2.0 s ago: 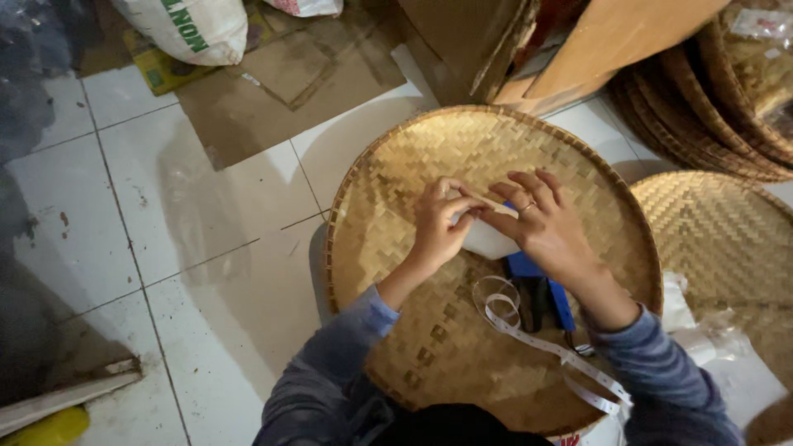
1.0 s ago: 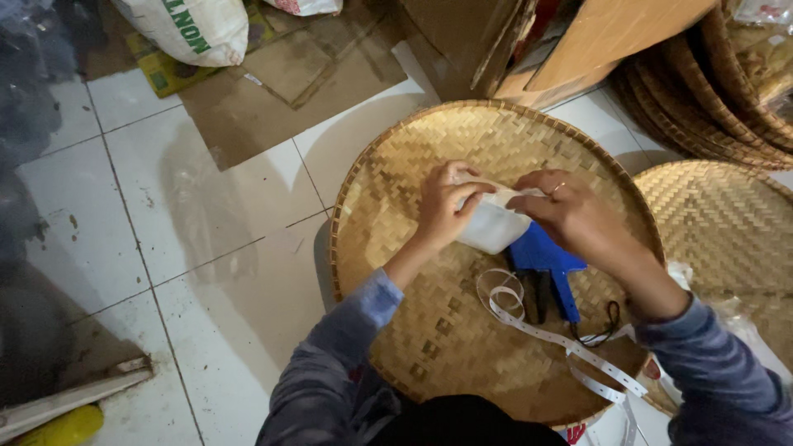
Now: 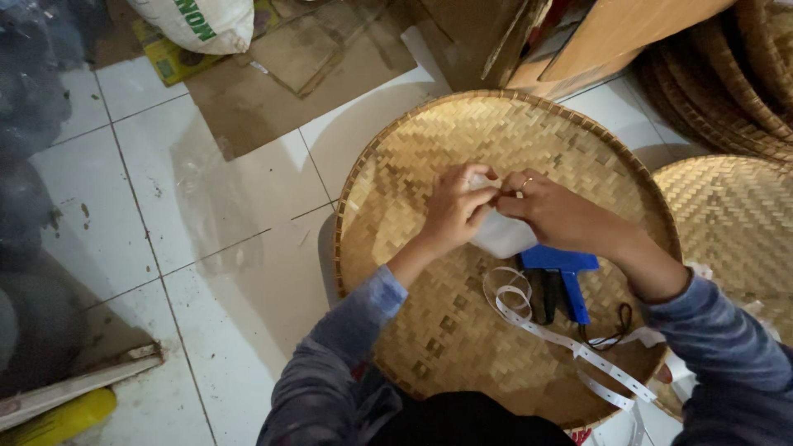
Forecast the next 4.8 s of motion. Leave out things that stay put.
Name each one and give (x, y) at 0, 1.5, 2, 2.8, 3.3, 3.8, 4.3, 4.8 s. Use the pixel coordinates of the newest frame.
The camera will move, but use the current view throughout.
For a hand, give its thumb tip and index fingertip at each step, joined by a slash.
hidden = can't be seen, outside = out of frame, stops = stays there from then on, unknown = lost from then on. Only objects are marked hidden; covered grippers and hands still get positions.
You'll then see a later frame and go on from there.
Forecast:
stack of translucent plastic bags: (499, 225) (468, 228) (468, 233) (480, 229) (485, 218) (461, 193) (487, 215) (438, 240)
clear plastic wrapper: (499, 223) (470, 232) (469, 236) (482, 227) (495, 221) (468, 202) (500, 215) (462, 237)
left hand: (489, 209)/(498, 198) (467, 200)/(465, 199) (466, 202)/(467, 203) (482, 204)/(480, 199) (492, 218)/(488, 217) (493, 231)/(487, 228) (491, 245)/(497, 204) (445, 210)/(445, 191)
right hand: (530, 222)/(499, 213) (503, 195)/(499, 200) (457, 222)/(449, 206) (495, 229)/(495, 219) (483, 262)/(479, 247) (463, 248)/(459, 230) (507, 235)/(507, 235) (531, 242)/(530, 216)

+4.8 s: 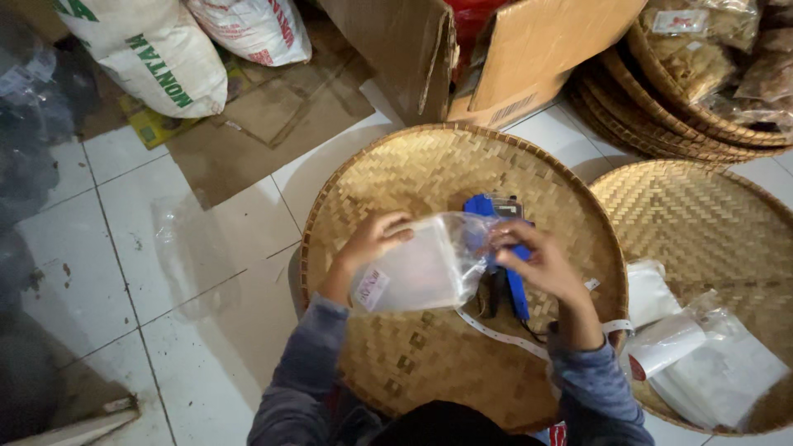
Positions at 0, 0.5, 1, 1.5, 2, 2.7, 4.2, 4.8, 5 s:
stack of translucent plastic bags: (409, 265) (406, 260) (406, 265) (408, 261) (412, 265) (411, 274) (441, 220) (437, 230) (446, 225)
clear plastic wrapper: (431, 260) (424, 253) (422, 262) (434, 254) (430, 260) (425, 269) (448, 225) (294, 205) (225, 204)
white paper label with red print: (370, 287) (367, 283) (368, 286) (373, 284) (375, 289) (376, 293) (391, 218) (379, 231) (404, 219)
left hand: (414, 237)/(414, 220) (412, 221)/(405, 218) (418, 226)/(413, 223) (419, 222)/(407, 216) (425, 232)/(410, 226) (429, 240)/(418, 231) (363, 202)/(375, 200) (142, 181)/(156, 191) (128, 249)/(153, 248)
right hand: (493, 256)/(489, 232) (453, 264)/(448, 234) (462, 261)/(465, 257) (503, 237)/(497, 231) (468, 274)/(459, 232) (443, 282)/(441, 235) (488, 236)/(495, 196) (479, 235)/(485, 206) (477, 231)/(488, 219)

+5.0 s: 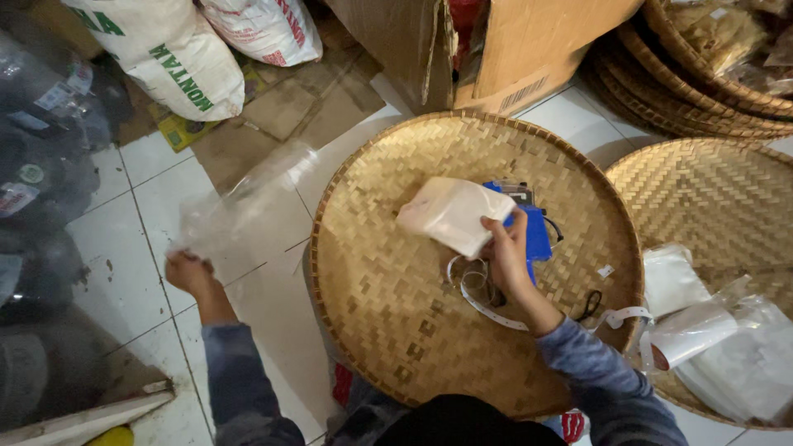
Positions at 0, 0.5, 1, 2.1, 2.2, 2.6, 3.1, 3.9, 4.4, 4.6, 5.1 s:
stack of translucent plastic bags: (457, 214) (438, 239) (449, 223) (440, 229) stops
clear plastic wrapper: (245, 201) (249, 236) stops
blue price label gun: (512, 228) (512, 228) (512, 228) (512, 228) (512, 228) (512, 228) (506, 215) (555, 175) (583, 184) (570, 194) (615, 191)
white paper label with red print: (418, 211) (420, 205) (426, 189) (427, 193) (427, 193) (425, 191) (425, 191) (421, 192) (392, 177) (311, 153) hidden
small white price sticker: (488, 215) (488, 215) (488, 215) (488, 215) (488, 215) (488, 215) (483, 199) (499, 188) (510, 181) stops
curled white label backing strip: (488, 312) (488, 312) (488, 312) (488, 312) (488, 312) (488, 312) (488, 312) (491, 292) (490, 290) (488, 288) (486, 281)
left hand: (161, 246)/(183, 245) (295, 256)/(294, 254) (415, 215)/(434, 211) (441, 230)/(404, 202) (440, 222)/(407, 193) (445, 196)/(415, 166) (441, 193)/(417, 170) (436, 192)/(413, 174) (404, 169)/(395, 159) (324, 137)/(316, 136) (457, 209)/(451, 185)
right hand: (491, 220)/(503, 207) (450, 273)/(454, 260) (456, 259)/(466, 241) (550, 227)/(563, 222) (548, 225)/(559, 226) (512, 271)/(535, 273) (505, 260)/(521, 247) (551, 246)/(572, 235) (561, 251)/(570, 248) (553, 260)/(555, 261) (573, 259)/(578, 259)

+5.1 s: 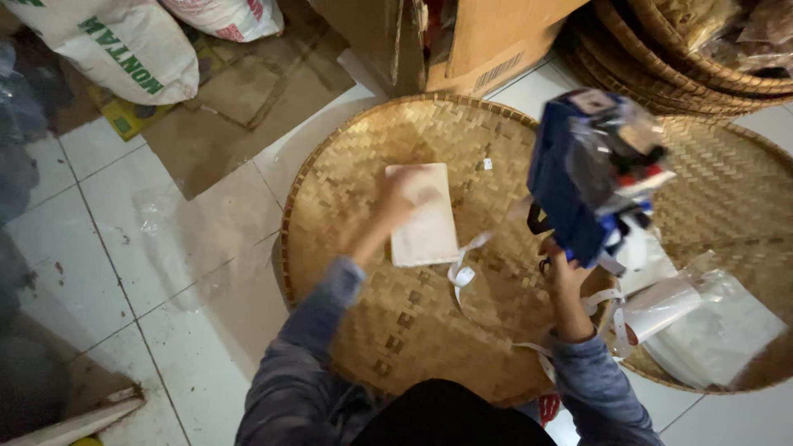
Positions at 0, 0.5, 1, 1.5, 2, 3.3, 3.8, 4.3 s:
blue price label gun: (592, 176) (684, 244) (703, 249) (704, 240) (695, 231) (612, 184) (581, 168) (526, 167)
small white price sticker: (487, 164) (487, 164) (487, 164) (480, 164) (471, 160) hidden hidden (408, 205)
curled white label backing strip: (463, 275) (496, 285) (522, 275) (522, 274) (522, 274) (518, 273) (512, 280) (509, 278)
left hand: (434, 193)/(427, 168) (476, 186)/(475, 171) (479, 184)/(475, 159) (483, 165)/(475, 153) (476, 157)/(473, 144) (419, 212)/(398, 188) (412, 206)/(378, 169) (397, 196)/(378, 157)
right hand: (550, 240)/(554, 240) (568, 242)/(567, 247) (589, 245)/(590, 245) (587, 245)/(587, 244) (584, 243)/(582, 242) (547, 234)/(556, 233) (538, 226)/(549, 220) (518, 227)/(533, 232)

